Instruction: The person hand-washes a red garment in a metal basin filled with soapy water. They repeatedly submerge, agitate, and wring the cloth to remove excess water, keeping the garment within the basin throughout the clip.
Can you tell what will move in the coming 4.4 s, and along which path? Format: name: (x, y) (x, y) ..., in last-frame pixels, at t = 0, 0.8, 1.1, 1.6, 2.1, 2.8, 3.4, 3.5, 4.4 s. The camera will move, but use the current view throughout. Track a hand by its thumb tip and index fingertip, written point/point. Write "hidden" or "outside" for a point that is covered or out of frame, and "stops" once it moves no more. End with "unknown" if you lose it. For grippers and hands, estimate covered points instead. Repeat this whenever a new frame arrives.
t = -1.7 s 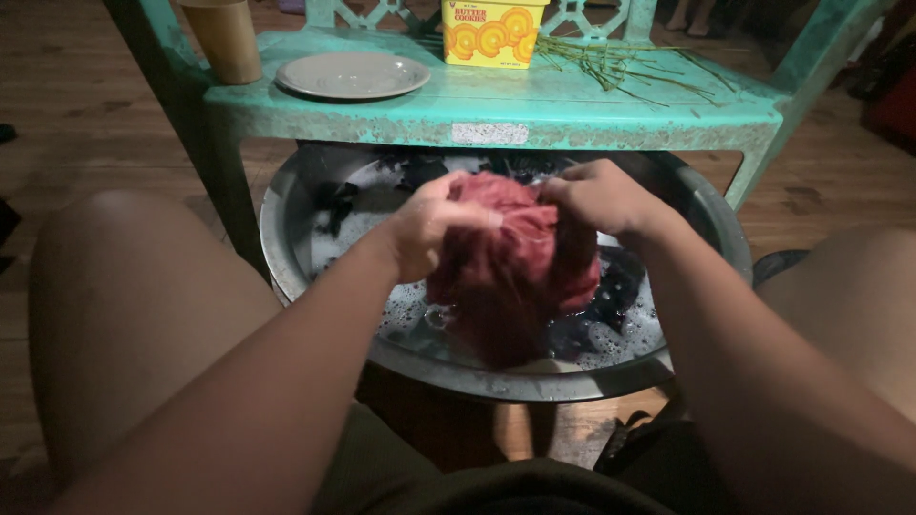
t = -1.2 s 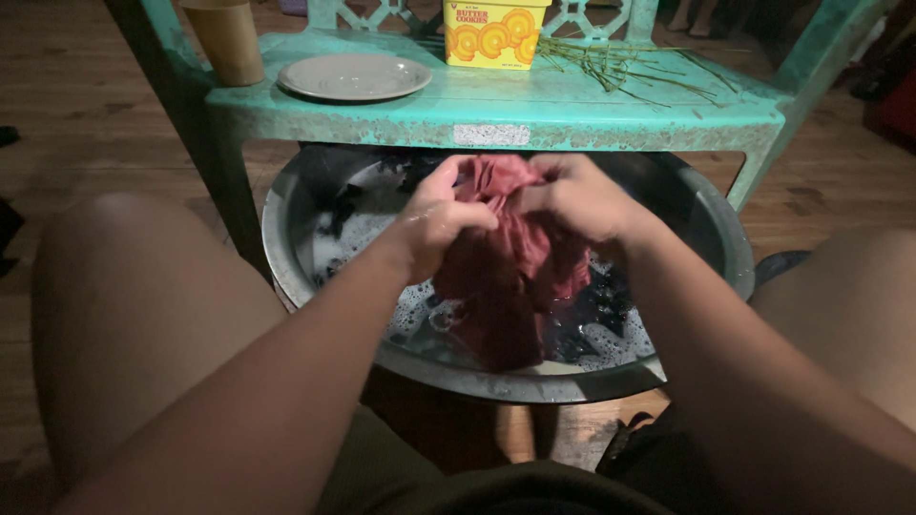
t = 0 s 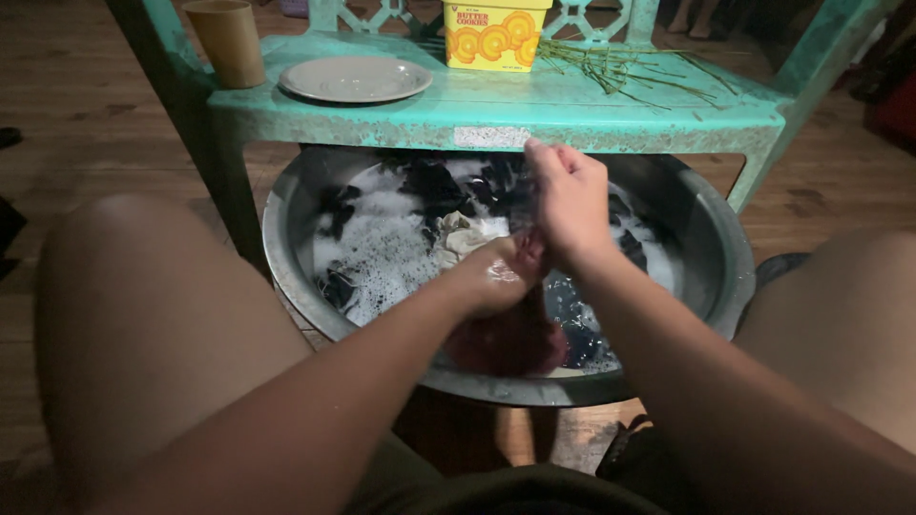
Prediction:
red garment: (515, 315) (500, 261) (496, 261) (528, 244) (494, 341) (509, 274) (538, 233) (535, 234) (524, 263)
left hand: (535, 253)/(535, 272) (479, 190)/(501, 159) (471, 179)/(482, 152) (523, 252)/(529, 227) (528, 297)/(546, 295) (453, 202)/(472, 205) (542, 298)/(522, 221) (554, 277)/(547, 218) (476, 190)/(476, 187)
right hand: (532, 136)/(532, 173) (544, 186)/(521, 177) (499, 204)/(490, 204) (569, 115)/(574, 87) (491, 187)/(473, 216) (532, 225)/(512, 194) (574, 114)/(530, 116) (568, 115)/(535, 104) (567, 170)/(552, 164)

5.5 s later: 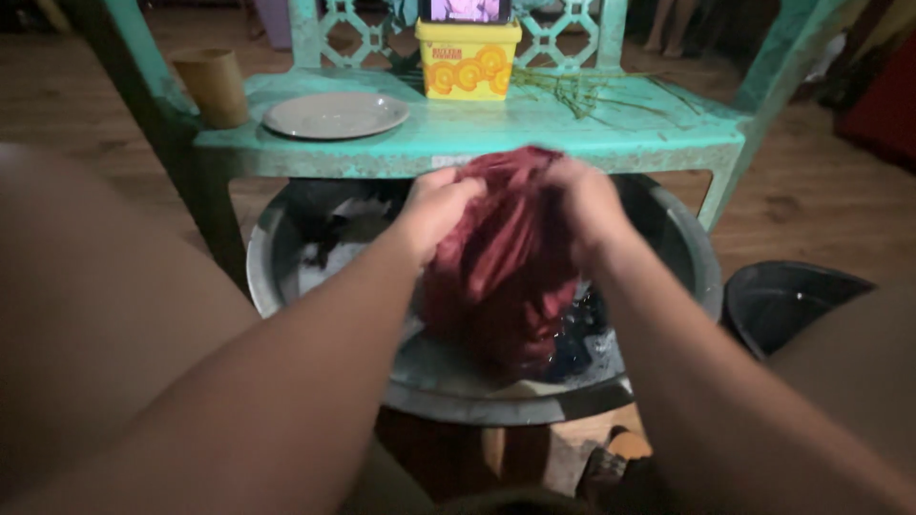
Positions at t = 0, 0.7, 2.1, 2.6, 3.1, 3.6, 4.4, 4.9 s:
red garment: (508, 260) (488, 267) (473, 344) (478, 344) (471, 306) (487, 279) (497, 313) (486, 290)
left hand: (478, 194)/(485, 185) (496, 286)/(503, 249) (455, 340)/(452, 331) (457, 332)/(433, 314) (448, 218)/(466, 193) (503, 268)/(504, 230) (499, 289)/(506, 282) (450, 209)/(443, 191)
right hand: (533, 174)/(525, 174) (510, 158)/(505, 139) (473, 344)/(460, 346) (488, 322)/(482, 318) (476, 243)/(465, 224) (517, 168)/(522, 131) (568, 167)/(567, 170) (511, 218)/(505, 213)

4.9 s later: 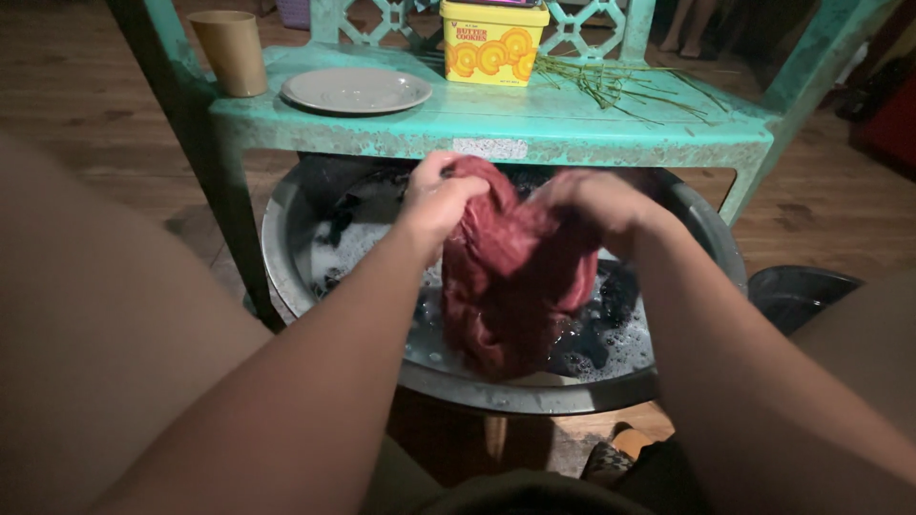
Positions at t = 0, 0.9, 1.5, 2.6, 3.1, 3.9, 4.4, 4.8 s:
red garment: (512, 269) (518, 262) (533, 289) (501, 276) (530, 241) (537, 288) (545, 277) (533, 265)
left hand: (481, 183)/(473, 164) (538, 252)/(535, 229) (549, 268)/(554, 246) (493, 175)/(505, 174) (545, 255)/(542, 216) (532, 250)/(548, 240) (521, 246)/(528, 232) (497, 217)/(505, 207)
right hand: (544, 195)/(537, 190) (577, 109)/(569, 94) (635, 123)/(626, 139) (510, 240)/(499, 229) (563, 123)/(564, 114) (612, 144)/(609, 164) (624, 123)/(620, 141) (613, 134)/(614, 149)

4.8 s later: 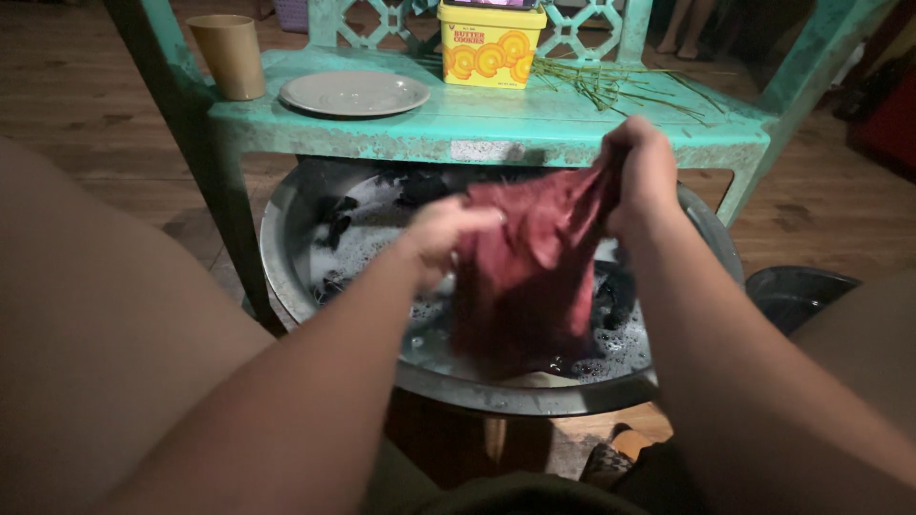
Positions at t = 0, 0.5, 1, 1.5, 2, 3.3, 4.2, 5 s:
red garment: (532, 265) (509, 258) (518, 246) (512, 303) (515, 258) (504, 304) (503, 236) (506, 253)
left hand: (496, 217)/(504, 206) (502, 198)/(509, 165) (519, 239)/(528, 199) (546, 262)/(549, 243) (504, 180)/(509, 172) (557, 276)/(552, 256) (491, 145)/(497, 146) (526, 224)/(477, 169)
right hand: (610, 134)/(612, 148) (504, 170)/(496, 164) (597, 104)/(590, 111) (531, 123)/(532, 155) (547, 182)/(543, 186) (559, 148)/(553, 165) (539, 190)/(528, 172) (539, 123)/(544, 132)

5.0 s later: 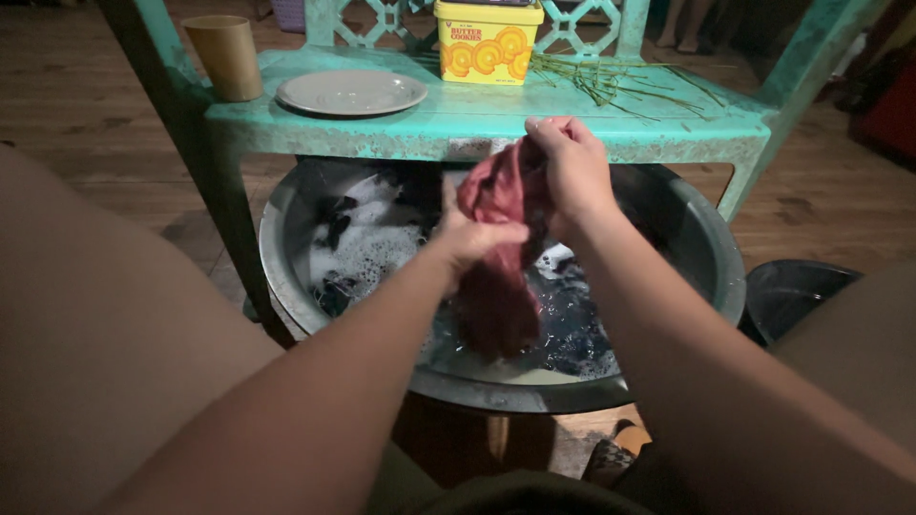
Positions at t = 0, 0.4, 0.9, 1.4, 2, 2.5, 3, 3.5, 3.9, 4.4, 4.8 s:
red garment: (501, 250) (505, 320) (507, 259) (529, 261) (515, 242) (505, 293) (527, 282) (509, 281) (532, 210) (508, 251) (527, 294)
left hand: (520, 221)/(471, 166) (541, 260)/(541, 254) (508, 227)/(510, 215) (505, 244)/(475, 257) (478, 205)/(481, 150) (529, 265)/(520, 253) (530, 253)/(524, 252) (494, 201)/(502, 188) (526, 254)/(521, 212) (549, 287)/(557, 251) (538, 278)/(544, 243)
right hand: (531, 119)/(536, 127) (477, 118)/(481, 173) (584, 90)/(571, 132) (604, 126)/(592, 159) (547, 128)/(523, 131) (509, 142)/(505, 148) (575, 145)/(564, 156) (490, 219)/(477, 188) (548, 113)/(524, 102) (482, 139)/(482, 149) (576, 117)/(575, 130)

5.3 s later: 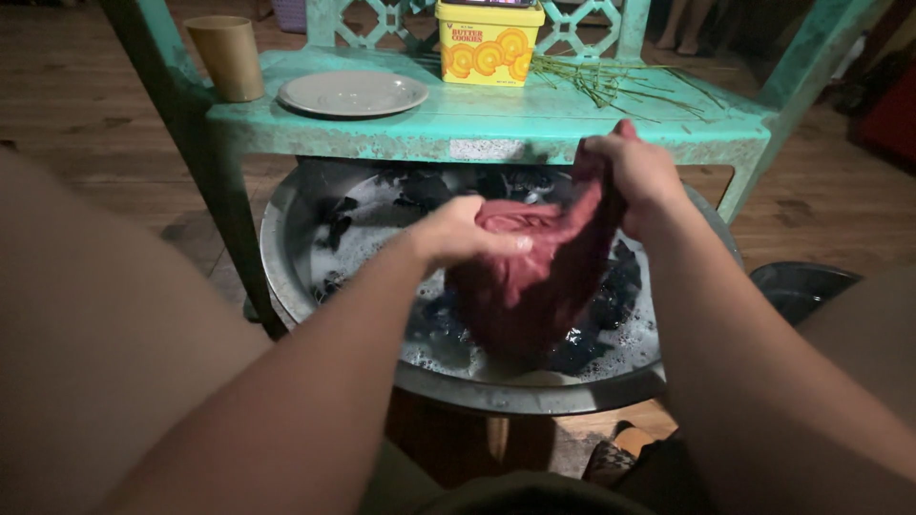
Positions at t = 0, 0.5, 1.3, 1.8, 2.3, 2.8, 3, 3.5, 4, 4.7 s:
red garment: (532, 269) (515, 274) (523, 285) (529, 293) (539, 236) (504, 277) (490, 272) (512, 255) (510, 249) (503, 325)
left hand: (519, 242)/(510, 227) (499, 166)/(504, 147) (553, 258)/(542, 197) (543, 267)/(544, 257) (532, 244)/(530, 221) (502, 190)/(499, 200) (459, 188)/(451, 185) (502, 242)/(501, 236) (502, 257)/(498, 200) (550, 259)/(539, 255)
right hand: (594, 139)/(598, 140) (521, 220)/(502, 198) (525, 117)/(525, 147) (549, 117)/(549, 154) (624, 93)/(615, 119) (515, 255)/(502, 230) (529, 251)/(524, 254) (570, 109)/(573, 118) (575, 121)/(558, 122) (480, 133)/(505, 180)

